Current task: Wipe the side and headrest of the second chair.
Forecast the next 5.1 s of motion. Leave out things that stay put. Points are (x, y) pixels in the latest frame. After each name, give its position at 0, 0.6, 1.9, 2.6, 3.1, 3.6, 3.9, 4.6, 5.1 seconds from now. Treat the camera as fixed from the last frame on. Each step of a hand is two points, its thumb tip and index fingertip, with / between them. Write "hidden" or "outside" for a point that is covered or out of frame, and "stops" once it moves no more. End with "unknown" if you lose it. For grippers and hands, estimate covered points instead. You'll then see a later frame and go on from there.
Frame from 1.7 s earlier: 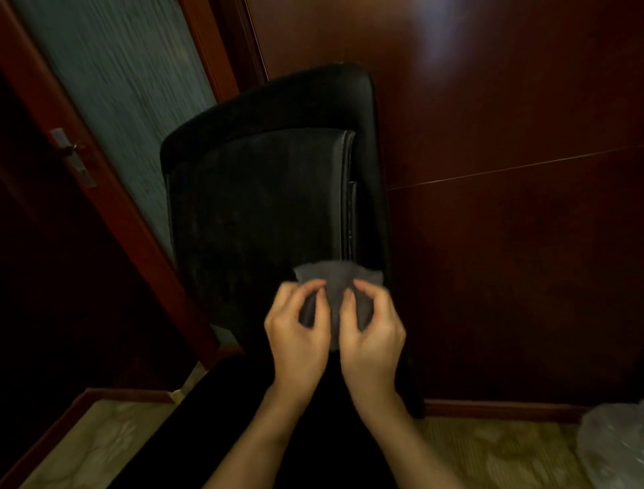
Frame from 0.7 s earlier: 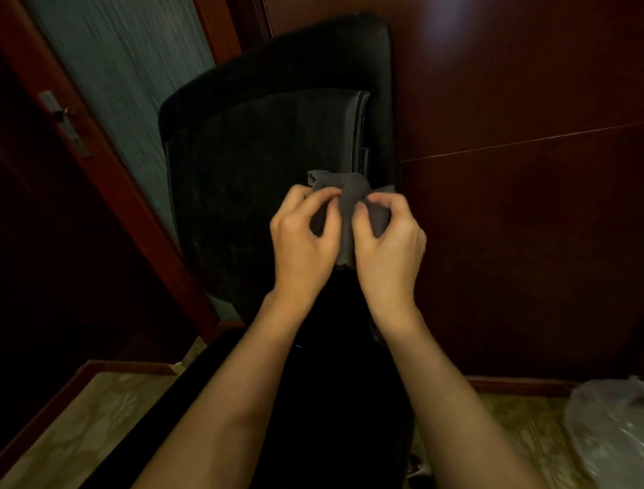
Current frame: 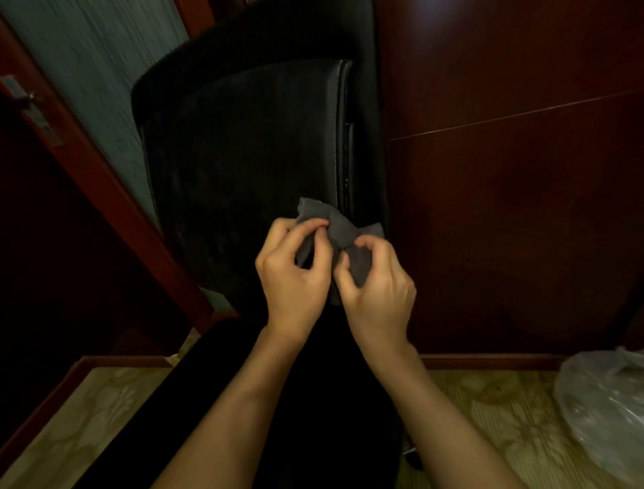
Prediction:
gray rag: (340, 238) (346, 299) (375, 336) (375, 340) (358, 328) (375, 341) (375, 339) (369, 333) (378, 335)
left hand: (313, 230)/(316, 222) (330, 310)/(332, 299) (360, 341)/(360, 333) (364, 348)/(365, 335) (341, 328)/(345, 321) (360, 352)/(365, 338) (361, 354)/(363, 338) (355, 342)/(361, 333) (361, 342)/(362, 332)
right hand: (345, 254)/(358, 243) (363, 305)/(364, 295) (393, 336)/(395, 326) (384, 344)/(388, 332) (369, 341)/(366, 331) (383, 348)/(384, 339) (386, 341)/(390, 331) (378, 339)/(383, 327) (396, 331)/(394, 321)

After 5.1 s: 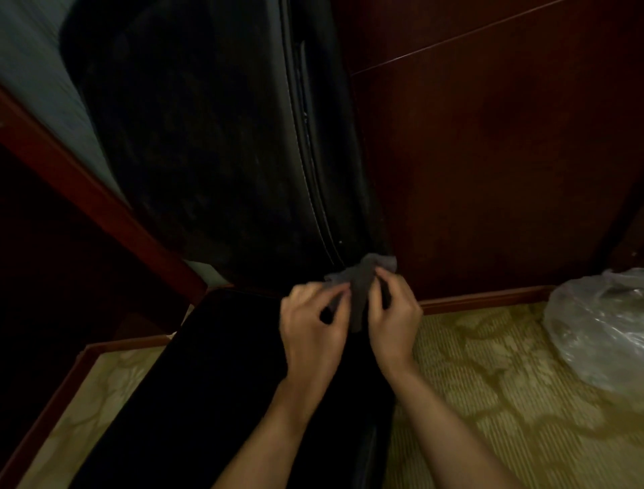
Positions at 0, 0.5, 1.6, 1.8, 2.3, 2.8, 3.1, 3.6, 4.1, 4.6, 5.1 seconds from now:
gray rag: (360, 283) (374, 249) (386, 298) (372, 294) (358, 311) (309, 286) (259, 292) (160, 270) (145, 302) (176, 316) (224, 298)
left hand: (342, 292)/(342, 282) (374, 287)/(369, 269) (372, 318)/(374, 305) (361, 309)/(362, 298) (346, 315)/(345, 308) (288, 285)/(289, 278) (240, 291)/(239, 287) (144, 276)/(140, 274) (131, 298)/(127, 297) (160, 325)/(158, 318) (213, 304)/(208, 303)
right hand: (379, 277)/(376, 268) (395, 237)/(392, 229) (402, 293)/(405, 287) (386, 298)/(389, 293) (373, 311)/(375, 308) (326, 277)/(326, 272) (273, 282)/(269, 281) (171, 258)/(171, 250) (148, 283)/(146, 275) (193, 315)/(193, 303) (238, 300)/(238, 289)

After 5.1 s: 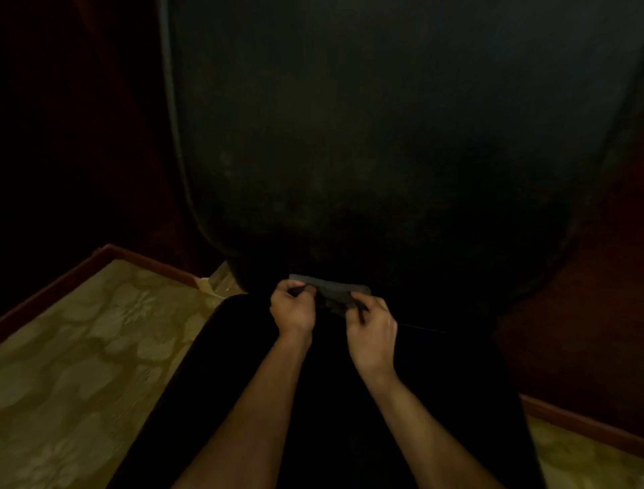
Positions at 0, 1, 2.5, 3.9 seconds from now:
gray rag: (331, 293) (635, 337) outside (520, 426)
left hand: (310, 291)/(307, 288) (561, 324)/(572, 313) (625, 154)/(625, 145) (499, 400)/(494, 393)
right hand: (354, 309)/(354, 292) outside outside (534, 409)/(539, 400)

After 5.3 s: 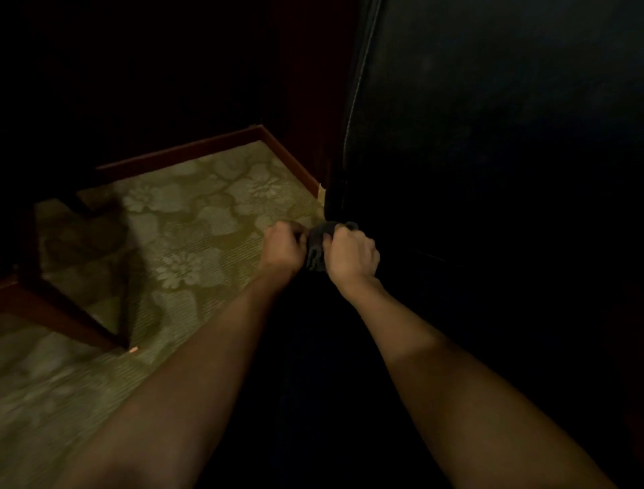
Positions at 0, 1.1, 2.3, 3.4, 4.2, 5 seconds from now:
gray rag: (318, 244) (334, 411) (317, 409) outside (449, 358) (563, 348)
left hand: (299, 237)/(305, 241) (317, 396)/(309, 397) (304, 402)/(310, 379) outside/(344, 472) (425, 330)/(408, 305) (558, 319)/(551, 307)
right hand: (330, 231)/(337, 235) (344, 399)/(353, 374) (357, 408)/(362, 365) outside (479, 356)/(474, 331) (582, 340)/(562, 351)

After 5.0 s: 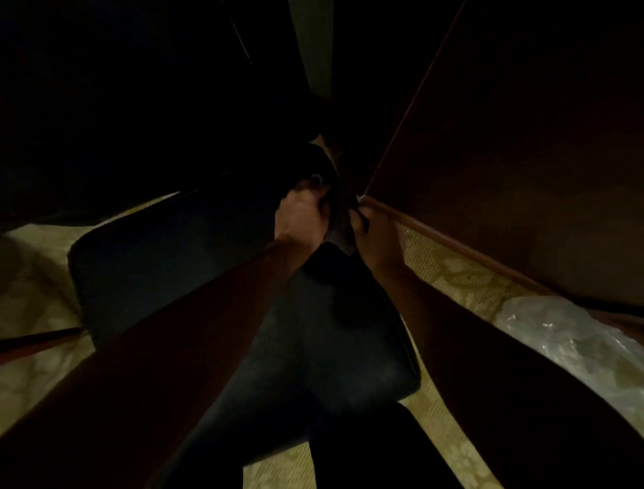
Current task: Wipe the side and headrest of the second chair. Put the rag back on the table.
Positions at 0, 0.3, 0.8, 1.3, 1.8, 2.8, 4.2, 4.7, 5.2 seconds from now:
gray rag: (339, 220) (365, 274) (343, 190) (350, 209) (331, 207) (178, 104) hidden hidden hidden
left hand: (324, 200)/(328, 183) (353, 249)/(361, 232) (331, 187)/(325, 181) (331, 205)/(336, 199) (315, 202)/(314, 189) outside unknown
right hand: (348, 209)/(352, 214) (384, 272)/(384, 263) (355, 166)/(353, 161) (360, 199)/(366, 193) (340, 175)/(344, 188) (239, 30)/(258, 34) unknown

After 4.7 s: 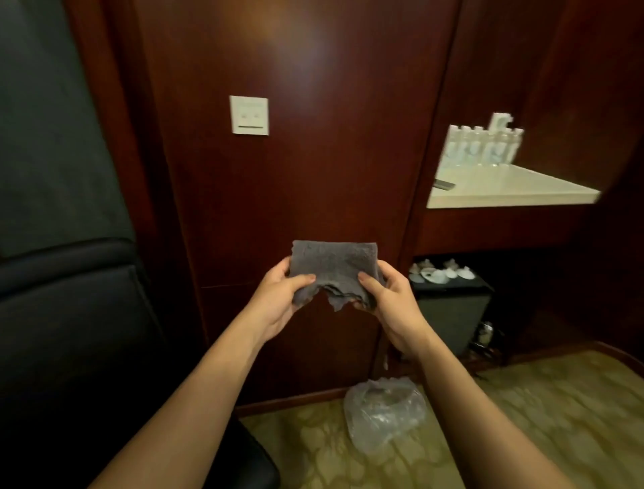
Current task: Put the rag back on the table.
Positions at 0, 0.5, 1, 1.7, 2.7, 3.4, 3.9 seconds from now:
gray rag: (335, 270) (488, 408) outside hidden hidden hidden hidden
left hand: (313, 278)/(314, 259) (444, 398)/(463, 378) outside unknown
right hand: (358, 271)/(352, 262) (522, 449)/(518, 421) outside unknown

